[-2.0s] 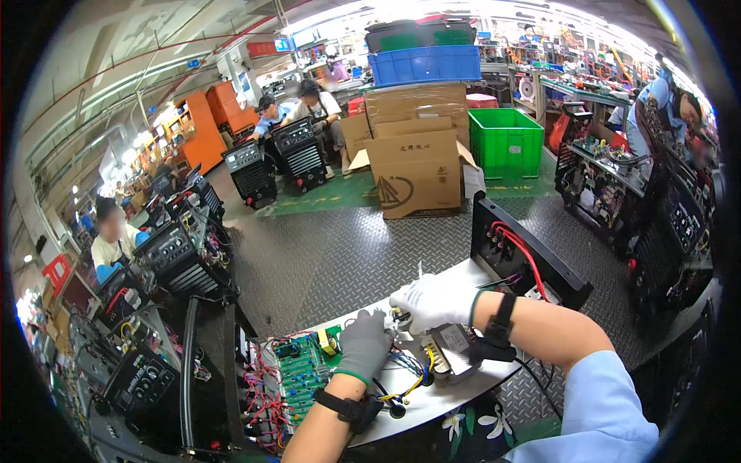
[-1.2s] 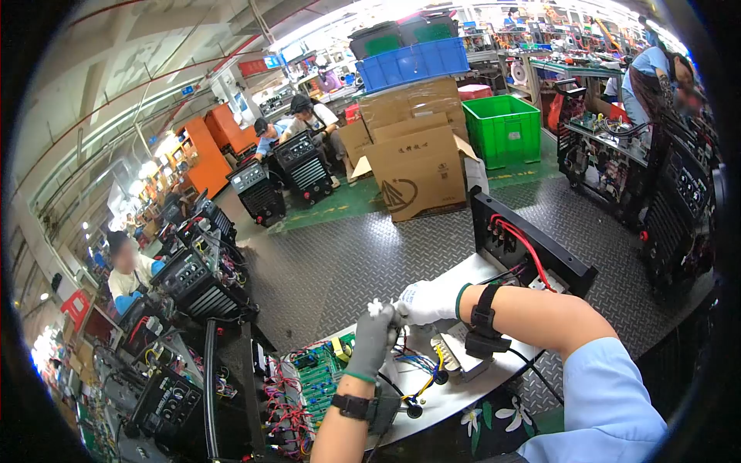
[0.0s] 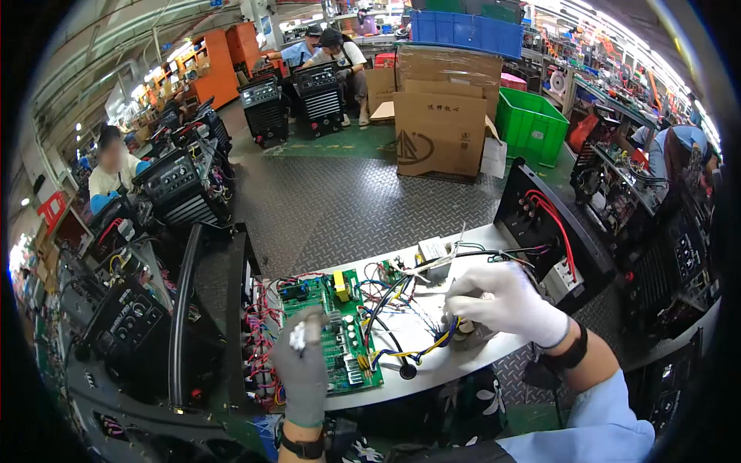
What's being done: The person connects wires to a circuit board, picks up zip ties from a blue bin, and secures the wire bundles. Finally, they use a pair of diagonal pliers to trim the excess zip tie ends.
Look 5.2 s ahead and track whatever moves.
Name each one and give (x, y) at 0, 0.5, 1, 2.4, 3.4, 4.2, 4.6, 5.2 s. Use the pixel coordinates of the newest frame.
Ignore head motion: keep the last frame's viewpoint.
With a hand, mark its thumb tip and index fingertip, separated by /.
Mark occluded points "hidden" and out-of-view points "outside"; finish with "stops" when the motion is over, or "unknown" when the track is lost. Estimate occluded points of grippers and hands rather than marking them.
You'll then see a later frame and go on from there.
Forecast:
bunch of white zip ties: (299, 337) (378, 285) (377, 280) (368, 284) (371, 286) hidden hidden (390, 388)
white zip tie: (432, 291) (401, 310) (396, 302) (392, 293) (392, 293) (390, 296) hidden hidden
left hand: (350, 327)/(349, 322) (380, 293)/(371, 286) (380, 299)/(368, 289) (384, 298)/(376, 302) (385, 298)/(380, 302) (389, 308)/(384, 302) (416, 366)/(416, 350) (395, 378)/(398, 367)
right hand: (453, 307)/(451, 299) (424, 300)/(420, 303) (403, 301)/(410, 301) (404, 298)/(406, 304) (405, 300)/(408, 300) (404, 293)/(401, 303) (437, 373)/(426, 347) (430, 360)/(421, 353)

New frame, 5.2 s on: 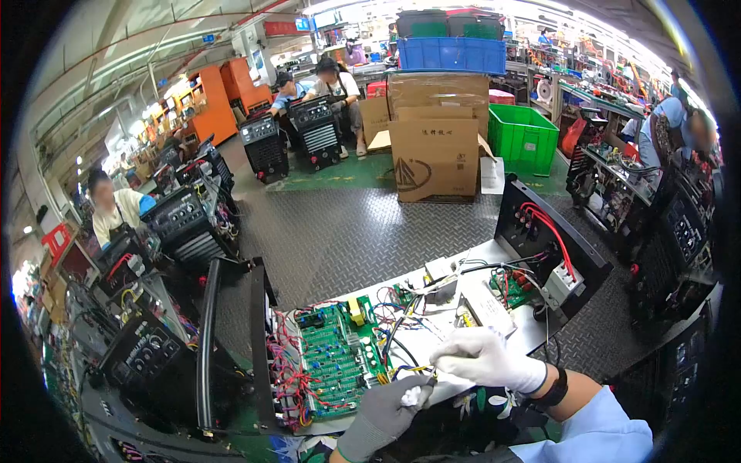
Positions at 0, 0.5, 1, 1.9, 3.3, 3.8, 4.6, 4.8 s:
bunch of white zip ties: (411, 397) (372, 297) (386, 318) (380, 320) (365, 282) (361, 292) stops
white zip tie: (430, 377) (377, 282) (394, 304) (387, 304) (372, 271) (380, 277) (368, 278) (369, 279)
left hand: (415, 387)/(416, 377) (378, 300)/(371, 298) (389, 323)/(384, 310) (386, 320)/(378, 314) (371, 287)/(366, 291) (373, 292)/(375, 302) stops
right hand: (445, 366)/(437, 361) (400, 327)/(407, 311) (393, 375)/(403, 341) (402, 320)/(393, 329) (394, 317)/(389, 321) (379, 305)/(402, 308) (398, 304)/(389, 295) (391, 308)/(384, 297)

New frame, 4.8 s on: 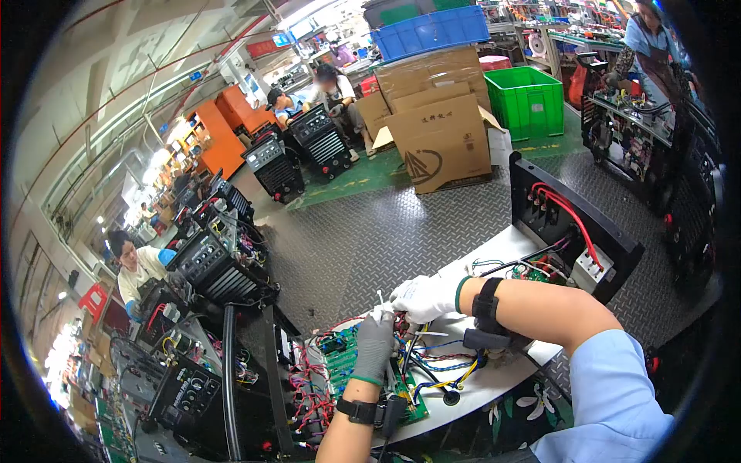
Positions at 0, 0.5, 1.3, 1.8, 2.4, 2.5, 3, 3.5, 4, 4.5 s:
white zip tie: (381, 297) (390, 301) (420, 336) (424, 335) (425, 332) (425, 332) (422, 333) (424, 331) (398, 312) (395, 320)
left hand: (390, 313)/(390, 321) (398, 314)/(388, 315) (382, 320)/(377, 316) (397, 332)/(396, 341) (397, 330)/(394, 342) (391, 327)/(384, 331) (401, 322)/(405, 325) (394, 321)/(399, 329) (402, 319)/(403, 320) (408, 327)/(399, 333)
right hand: (408, 324)/(400, 312) (414, 317)/(408, 311) (414, 323)/(408, 315) (412, 324)/(406, 312) (414, 318)/(415, 313) (412, 318)/(416, 316) (414, 315)/(413, 315) (415, 317)/(413, 319) (412, 316)/(416, 311) (394, 318)/(395, 323)

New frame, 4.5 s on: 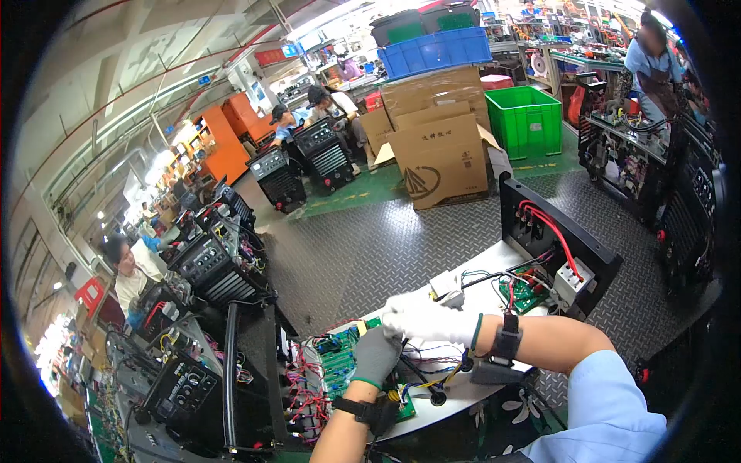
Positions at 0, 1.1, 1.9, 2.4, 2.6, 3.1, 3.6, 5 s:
bunch of white zip ties: hidden hidden (414, 439) (418, 444) (420, 443) (383, 407) (401, 366) (398, 371)
white zip tie: hidden hidden (435, 429) (438, 435) (440, 436) (387, 439) (398, 391) (414, 369)
left hand: (400, 331)/(391, 337) (409, 429)/(418, 430) (431, 443)/(439, 442) (432, 449)/(439, 448) (433, 448)/(438, 448) (395, 408)/(397, 410) (400, 384)/(397, 379) (417, 379)/(422, 379)
right hand: (386, 319)/(387, 324) (471, 405)/(467, 397) (419, 376)/(429, 355) (404, 381)/(412, 363) (415, 377)/(425, 370) (414, 371)/(416, 354) (421, 355)/(421, 353) (432, 364)/(430, 361)

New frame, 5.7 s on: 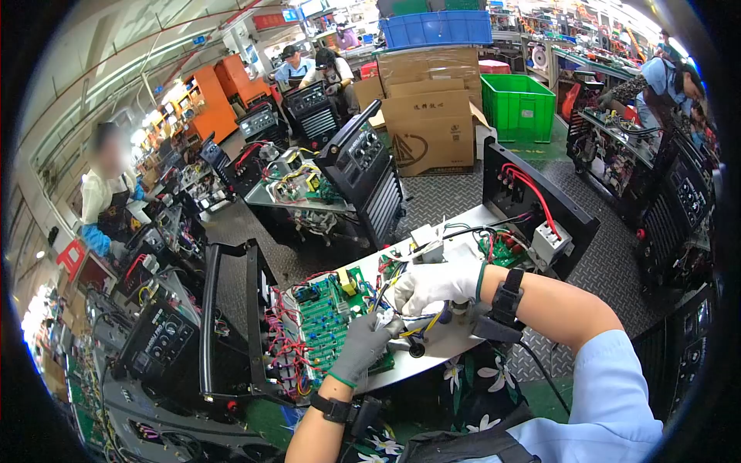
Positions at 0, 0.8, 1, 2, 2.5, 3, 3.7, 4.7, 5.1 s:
bunch of white zip ties: (384, 317) (382, 314) (386, 312) (415, 429) (361, 458) (320, 437) (308, 370) (301, 368) (288, 426)
white zip tie: hidden hidden hidden (429, 418) (374, 453) (339, 428) (363, 421) (379, 432) (355, 393)
left hand: (397, 323)/(396, 328) (402, 319)/(399, 323) (400, 317)/(390, 321) (420, 432)/(424, 425) (372, 459)/(377, 451) (330, 432)/(325, 424) (312, 366)/(321, 373) (307, 365)/(304, 365) (299, 410)/(297, 402)
right hand: (411, 313)/(411, 315) (411, 314)/(407, 310) (413, 330)/(406, 324) (441, 419)/(435, 408) (384, 450)/(366, 443) (358, 420)/(362, 416) (381, 414)/(380, 408) (401, 421)/(404, 418) (385, 398)/(390, 394)

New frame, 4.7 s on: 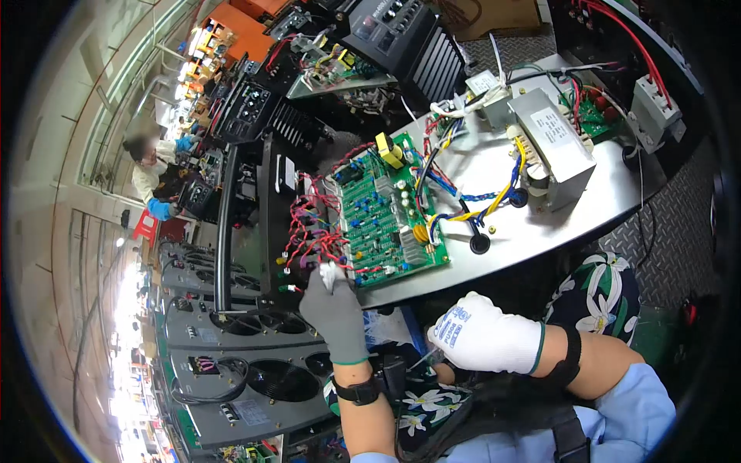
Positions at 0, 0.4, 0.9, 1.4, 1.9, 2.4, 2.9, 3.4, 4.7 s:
bunch of white zip ties: (330, 274) (307, 351) (348, 317) (350, 301) (355, 330) (353, 322) (352, 315) (364, 314) (332, 336)
white zip tie: (421, 360) (392, 308) (381, 293) (371, 289) (350, 306) (349, 305) (353, 302) (355, 301) (341, 309)
left hand: (336, 270)/(335, 270) (322, 331)/(322, 319) (356, 306)/(339, 299) (363, 301)/(361, 298) (361, 321)/(353, 316) (352, 329)/(329, 300) (355, 315)/(343, 305) (367, 316)/(354, 308) (343, 320)/(344, 318)
right hand: (450, 348)/(455, 343) (431, 317)/(438, 311) (415, 305)/(411, 295) (400, 302)/(400, 294) (377, 315)/(364, 303) (369, 305)/(368, 300) (369, 303)/(367, 298) (364, 305)/(367, 298) (355, 316)/(351, 302)

